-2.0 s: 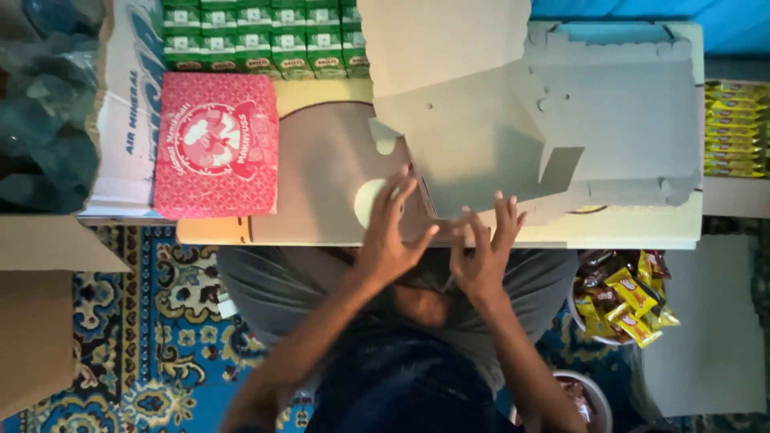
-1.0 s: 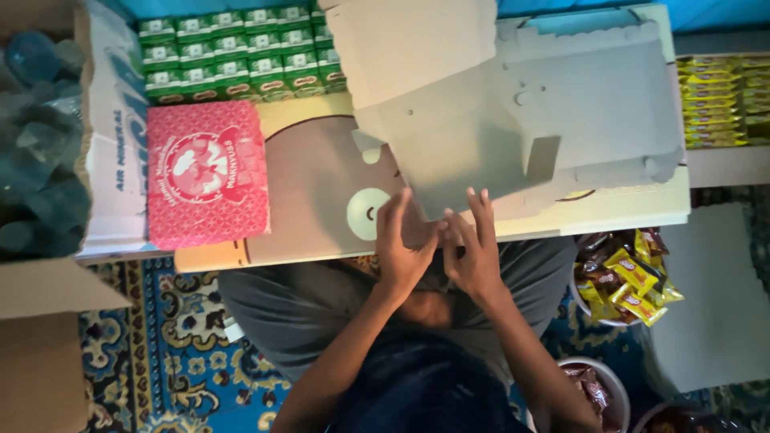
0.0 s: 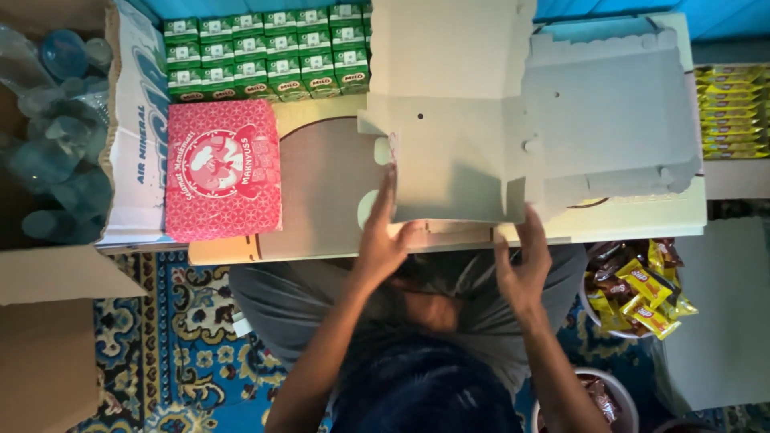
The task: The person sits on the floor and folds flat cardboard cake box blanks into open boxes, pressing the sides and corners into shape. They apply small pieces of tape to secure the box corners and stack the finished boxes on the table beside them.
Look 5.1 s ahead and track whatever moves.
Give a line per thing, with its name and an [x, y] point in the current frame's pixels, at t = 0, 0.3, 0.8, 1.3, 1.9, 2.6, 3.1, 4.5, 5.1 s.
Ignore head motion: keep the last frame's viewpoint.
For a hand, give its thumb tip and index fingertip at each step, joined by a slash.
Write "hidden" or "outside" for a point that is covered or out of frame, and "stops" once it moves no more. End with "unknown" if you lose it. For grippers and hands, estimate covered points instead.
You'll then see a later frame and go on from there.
left hand: [423, 223]/[392, 172] [413, 231]/[360, 169] [420, 227]/[373, 173] [494, 246]/[507, 222] [504, 225]/[515, 203] [506, 224]/[512, 187] [505, 226]/[512, 188] [478, 219]/[469, 188] [452, 231]/[456, 221]
right hand: [496, 237]/[529, 206] [479, 240]/[515, 210] [479, 235]/[511, 205] [481, 239]/[512, 206] [545, 228]/[553, 212] [524, 218]/[531, 215] [523, 223]/[530, 216] [491, 226]/[489, 222] [464, 236]/[458, 240]

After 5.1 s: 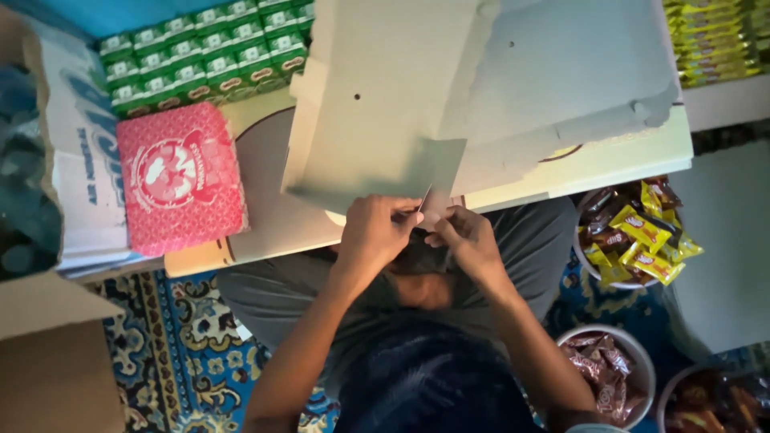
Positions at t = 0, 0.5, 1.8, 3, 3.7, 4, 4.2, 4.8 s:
left hand: [416, 215]/[420, 204] [409, 221]/[412, 211] [408, 221]/[413, 211] [410, 223]/[414, 210] [404, 222]/[412, 219] [407, 223]/[412, 212] [409, 225]/[414, 216] [407, 225]/[411, 218]
right hand: [436, 218]/[433, 222] [433, 220]/[431, 231] [414, 220]/[424, 238] [415, 220]/[423, 237] [410, 223]/[420, 240] [412, 224]/[423, 242] [416, 226]/[424, 240] [427, 230]/[430, 236]

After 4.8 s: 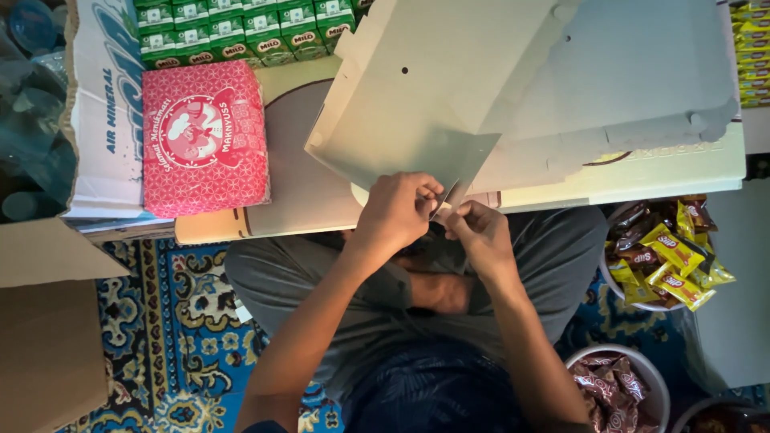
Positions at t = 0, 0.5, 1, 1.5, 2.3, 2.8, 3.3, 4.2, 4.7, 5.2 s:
pink cardboard cake box with plain inside: [428, 93] [431, 93] [429, 94] [425, 94] [425, 96] [427, 89] [435, 95] [465, 117] stops
left hand: [432, 204]/[437, 198] [437, 201]/[442, 197] [435, 202]/[442, 195] [437, 201]/[442, 191] [437, 211]/[434, 221] [443, 211]/[440, 211] [351, 196]/[313, 157] [437, 228]/[377, 164] [434, 224]/[384, 166] [436, 230]/[374, 164]
right hand: [449, 216]/[450, 222] [446, 211]/[449, 218] [449, 211]/[447, 217] [444, 208]/[442, 215] [445, 197]/[443, 196] [461, 189]/[449, 194] [473, 228]/[505, 173] [479, 234]/[547, 180] [482, 227]/[531, 182] [479, 230]/[550, 174]

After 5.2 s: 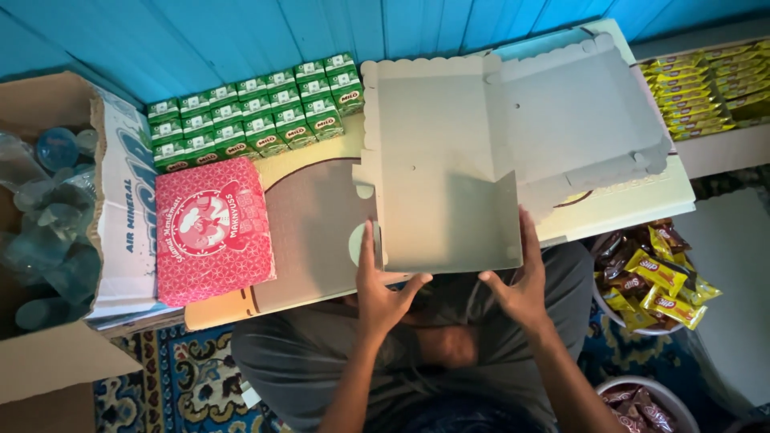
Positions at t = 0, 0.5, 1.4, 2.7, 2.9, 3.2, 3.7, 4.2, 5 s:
left hand: [433, 277]/[368, 225] [428, 265]/[377, 217] [413, 294]/[396, 271] [437, 275]/[400, 235] [447, 287]/[377, 222] [453, 267]/[402, 210] [447, 263]/[411, 216] [364, 225]/[367, 233] [360, 181]/[359, 181]
right hand: [472, 270]/[523, 212] [470, 262]/[502, 208] [515, 263]/[528, 235] [491, 265]/[520, 224] [481, 283]/[535, 209] [472, 267]/[508, 205] [473, 260]/[505, 206] [578, 197]/[567, 190] [536, 162]/[532, 153]

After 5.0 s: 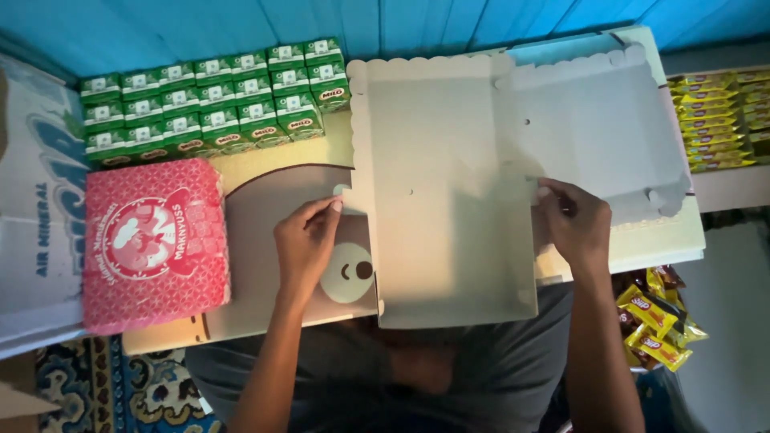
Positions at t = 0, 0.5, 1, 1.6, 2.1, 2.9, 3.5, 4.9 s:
pink cardboard cake box with plain inside: [443, 196] [437, 194] [433, 198] [435, 200] [434, 206] [445, 209] [451, 220] [446, 248]
left hand: [340, 205]/[340, 200] [369, 203]/[376, 195] [384, 216]/[374, 185] [383, 219]/[377, 191] [386, 222]/[379, 193] [375, 218]/[374, 218] [368, 215]/[352, 210] [377, 241]/[382, 211]
right hand: [546, 196]/[543, 183] [515, 185]/[509, 186] [515, 205]/[498, 186] [513, 212]/[503, 190] [523, 226]/[510, 201] [539, 224]/[517, 223] [532, 223]/[542, 224] [525, 237]/[525, 209]

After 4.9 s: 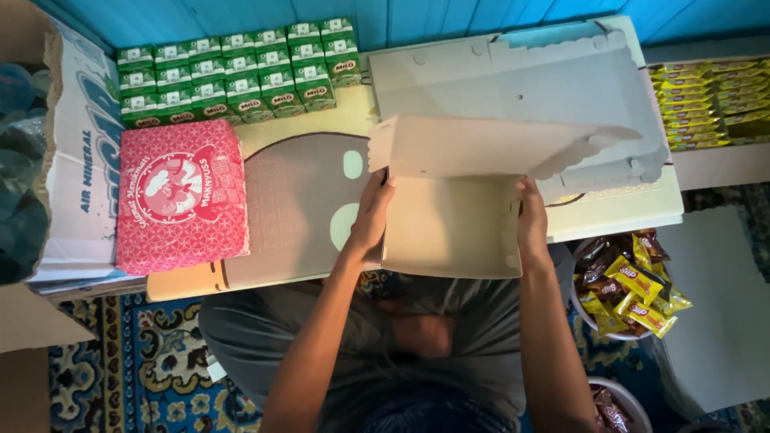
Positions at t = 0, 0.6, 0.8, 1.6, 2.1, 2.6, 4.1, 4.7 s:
pink cardboard cake box with plain inside: [455, 192] [458, 194] [459, 191] [459, 228] [462, 210] [458, 201] [459, 210] [456, 200]
left hand: [396, 178]/[399, 162] [392, 176]/[396, 163] [389, 173]/[392, 163] [382, 189]/[394, 180] [363, 169]/[394, 149] [387, 171]/[399, 158] [398, 173]/[410, 170] [380, 184]/[385, 178]
right hand: [524, 188]/[523, 169] [531, 185]/[521, 169] [563, 209]/[543, 176] [509, 262]/[533, 221] [552, 176]/[545, 152] [547, 136]/[512, 124] [518, 149]/[514, 125] [514, 149]/[513, 126]

